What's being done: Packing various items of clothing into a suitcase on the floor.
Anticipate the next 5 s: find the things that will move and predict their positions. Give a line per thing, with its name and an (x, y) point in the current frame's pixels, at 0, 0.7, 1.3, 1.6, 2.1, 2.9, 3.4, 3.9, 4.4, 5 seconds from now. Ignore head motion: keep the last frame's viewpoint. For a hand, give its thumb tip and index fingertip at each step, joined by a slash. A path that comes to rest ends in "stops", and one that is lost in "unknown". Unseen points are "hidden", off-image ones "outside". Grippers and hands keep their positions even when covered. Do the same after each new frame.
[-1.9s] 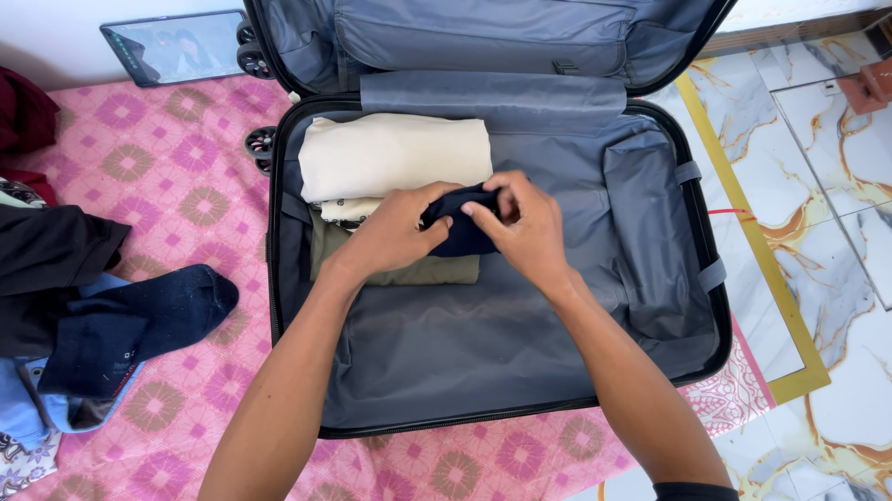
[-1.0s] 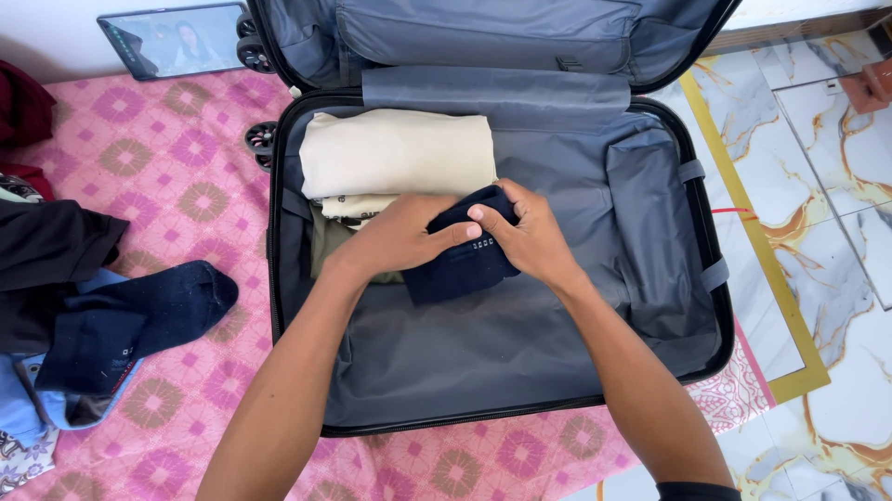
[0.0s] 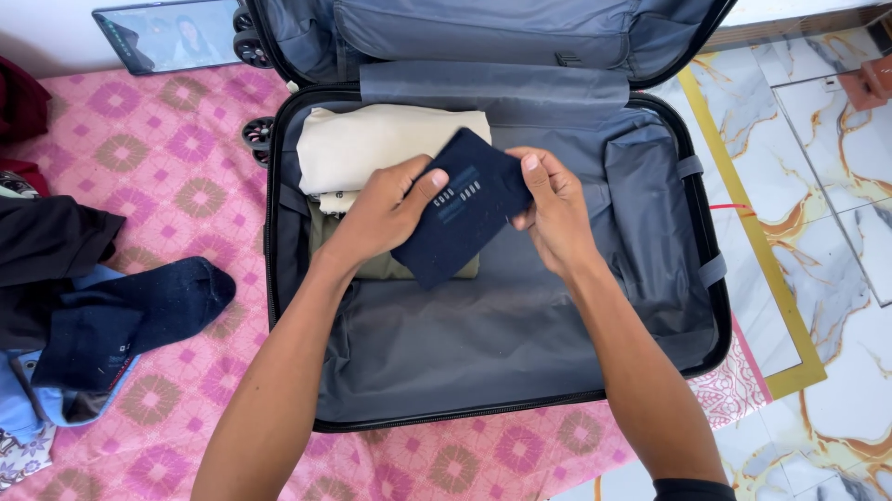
navy blue sock: (463, 206) (467, 195) (474, 219) (470, 223) (467, 215) (468, 203) (465, 197) (464, 250) (470, 220) (478, 206)
left hand: (445, 173)/(428, 190) (441, 208)/(456, 182) (427, 204)/(464, 183) (416, 210)/(465, 205) (450, 203)/(461, 203) (463, 219)/(454, 204) (459, 207)/(452, 194) (471, 253)/(464, 234) (463, 210)/(465, 193) (469, 195)/(463, 197)
right hand: (530, 155)/(504, 159) (488, 203)/(478, 171) (501, 211)/(488, 192) (498, 215)/(486, 206) (494, 206)/(486, 198) (470, 226)/(486, 145) (467, 211)/(471, 204) (454, 225)/(483, 223) (486, 201)/(487, 187) (491, 184)/(485, 192)

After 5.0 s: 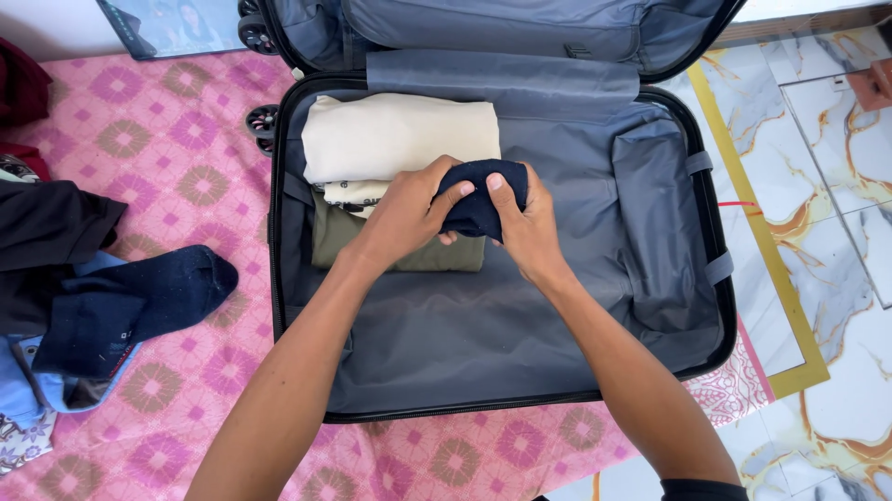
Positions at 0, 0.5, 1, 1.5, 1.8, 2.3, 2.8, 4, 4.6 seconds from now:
navy blue sock: (481, 196) (470, 188) (443, 208) (353, 223) (349, 225) (357, 224) (354, 231) (354, 238) (325, 231)
left hand: (472, 185)/(465, 188) (466, 184)/(458, 181) (417, 202)/(419, 181) (312, 204)/(294, 183) (312, 225)/(315, 211) (343, 235)/(343, 198) (328, 229)/(333, 227) (328, 238)/(330, 236) (309, 228)/(310, 201)
right hand: (495, 174)/(488, 182) (479, 185)/(477, 185) (472, 203)/(464, 179) (381, 222)/(377, 213) (370, 225)/(378, 211) (375, 249)/(366, 203) (373, 251)/(366, 216) (374, 261)/(364, 208) (359, 242)/(354, 197)

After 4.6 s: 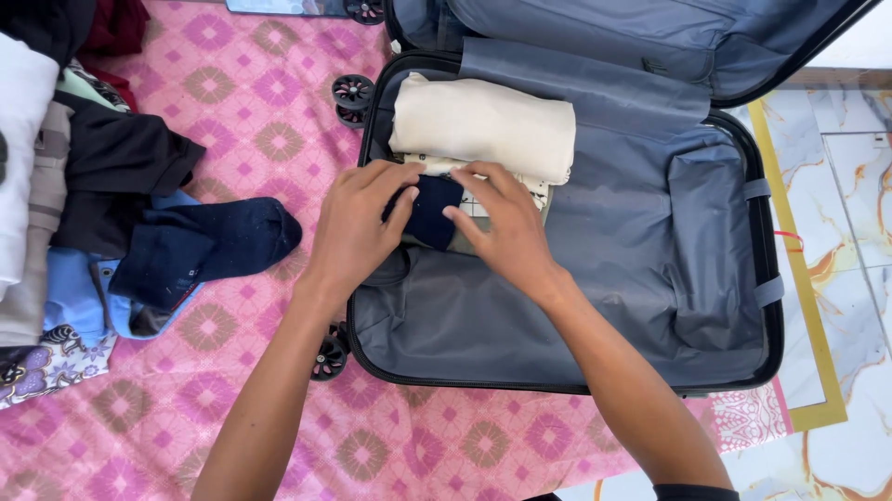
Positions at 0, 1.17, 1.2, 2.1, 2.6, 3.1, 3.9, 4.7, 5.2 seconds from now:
navy blue sock: (206, 245) (206, 245) (206, 245) (257, 224) (533, 154) (533, 188) (540, 196) (552, 196) (547, 191)
left hand: (413, 193)/(419, 168) (164, 272)/(154, 247) (168, 273)/(157, 249) (218, 240)/(215, 223) (542, 166)/(555, 141) (532, 169)/(536, 137) (540, 187)/(532, 182) (540, 202)/(544, 160) (519, 166)/(527, 165)
right hand: (448, 215)/(453, 172) (239, 277)/(233, 214) (247, 271)/(242, 212) (300, 275)/(306, 235) (548, 191)/(546, 175) (567, 183)/(564, 175) (594, 157)/(621, 112) (567, 176)/(564, 173) (550, 194)/(545, 164)

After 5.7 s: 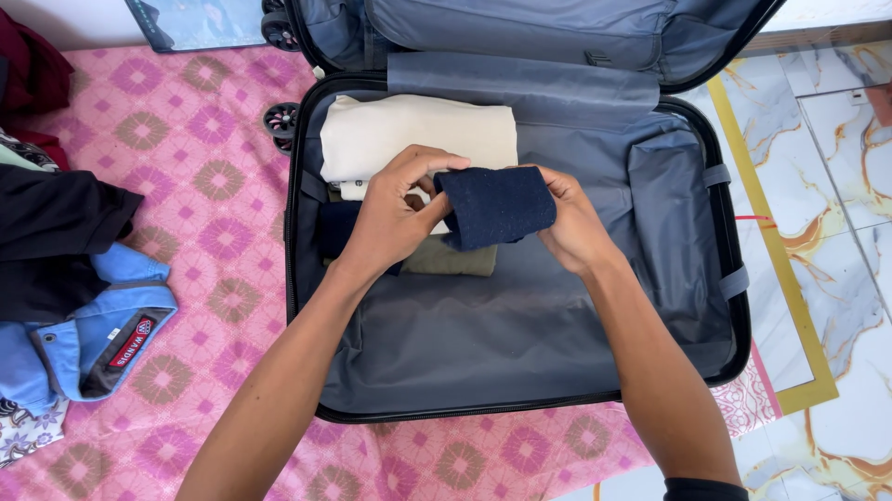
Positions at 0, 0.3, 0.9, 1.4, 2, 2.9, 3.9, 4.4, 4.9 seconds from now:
navy blue sock: (493, 206) (480, 215) (479, 242) (486, 204) (472, 234) (495, 205) (474, 189) (473, 184) (487, 157)
left hand: (456, 195)/(471, 166) (428, 192)/(456, 165) (451, 183)/(467, 166) (435, 169)/(457, 178) (476, 205)/(459, 208) (476, 214)/(458, 199) (452, 189)/(464, 176) (452, 194)/(446, 189) (453, 187)/(458, 178)
right hand: (515, 185)/(500, 179) (507, 185)/(488, 180) (483, 227)/(473, 183) (505, 190)/(499, 191) (493, 189)/(487, 187) (545, 148)/(522, 161) (493, 202)/(482, 182) (509, 194)/(497, 189) (516, 186)/(503, 170)

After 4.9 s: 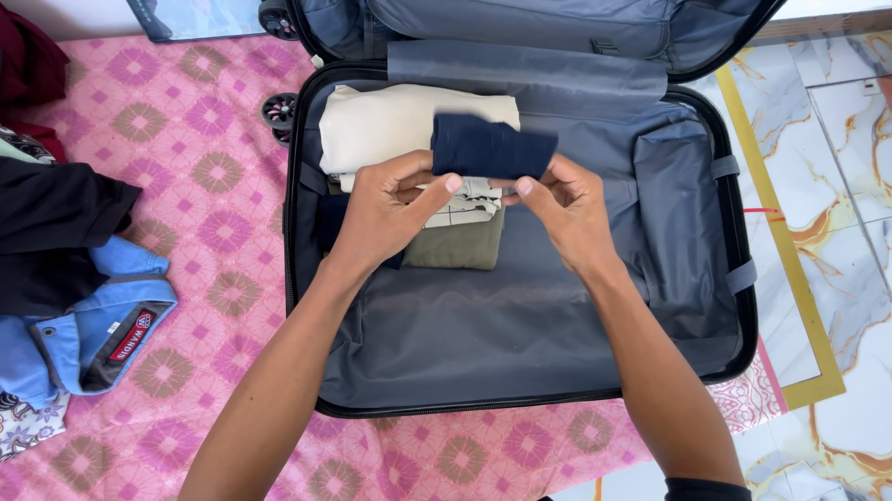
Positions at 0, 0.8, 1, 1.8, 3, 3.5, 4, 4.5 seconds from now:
navy blue sock: (489, 149) (480, 161) (482, 175) (483, 234) (492, 189) (482, 216) (488, 202) (473, 207)
left hand: (455, 180)/(460, 171) (460, 187)/(464, 167) (460, 188)/(456, 183) (476, 208)/(483, 182) (471, 184)/(478, 178) (482, 205)/(479, 178) (488, 219)/(473, 171) (464, 198)/(458, 170)
right hand: (519, 179)/(506, 162) (510, 185)/(502, 178) (517, 175)/(507, 168) (477, 200)/(482, 170) (528, 163)/(512, 179) (498, 180)/(496, 190) (523, 169)/(513, 184) (485, 180)/(487, 180)

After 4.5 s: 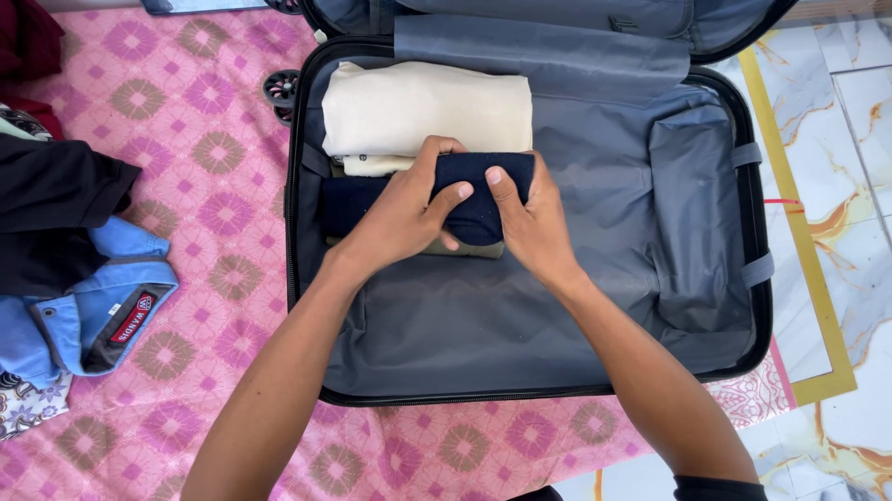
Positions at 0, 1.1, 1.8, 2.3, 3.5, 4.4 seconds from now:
navy blue sock: (479, 196) (452, 221) (449, 220) (454, 224) (450, 220) (381, 284)
left hand: (470, 186)/(465, 157) (425, 214)/(430, 183) (418, 210)/(415, 182) (436, 238)/(440, 199) (432, 221)/(439, 183) outside
right hand: (493, 168)/(495, 168) (475, 218)/(487, 198) (471, 217)/(484, 190) (462, 249)/(464, 205) (459, 247)/(455, 192) (69, 327)/(30, 291)

